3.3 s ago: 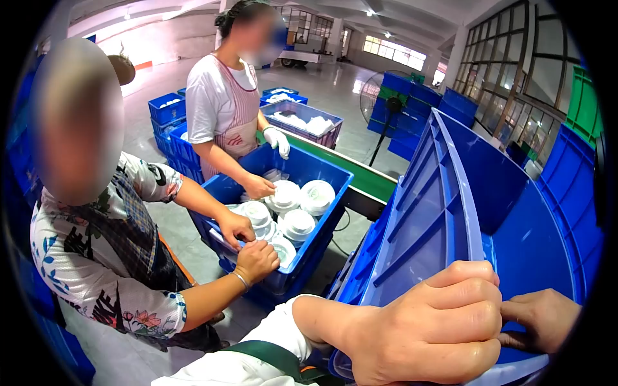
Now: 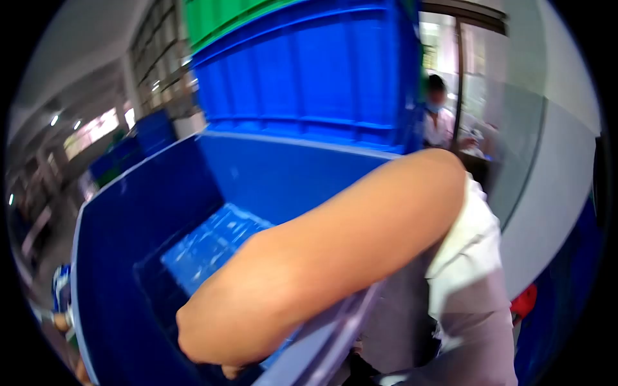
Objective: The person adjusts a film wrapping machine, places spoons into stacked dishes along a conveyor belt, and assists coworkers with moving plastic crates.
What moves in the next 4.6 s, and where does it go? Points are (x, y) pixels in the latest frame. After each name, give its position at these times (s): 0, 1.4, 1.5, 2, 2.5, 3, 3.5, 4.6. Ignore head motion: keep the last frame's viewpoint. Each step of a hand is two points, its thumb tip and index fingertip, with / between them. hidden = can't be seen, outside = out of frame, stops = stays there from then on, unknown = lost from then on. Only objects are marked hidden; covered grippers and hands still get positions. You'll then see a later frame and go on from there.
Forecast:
right hand: (245, 369)/(248, 340) (218, 378)/(189, 359) (217, 378)/(188, 360) (206, 366)/(190, 345) (199, 366)/(192, 343) outside/(222, 361) (216, 374)/(212, 344) (211, 369)/(205, 343)

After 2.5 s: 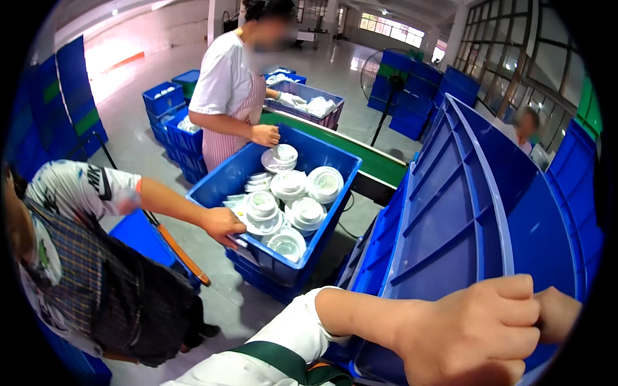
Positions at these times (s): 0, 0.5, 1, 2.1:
right hand: (509, 332)/(502, 310) (498, 359)/(488, 335) (501, 345)/(493, 319) (501, 339)/(493, 315)

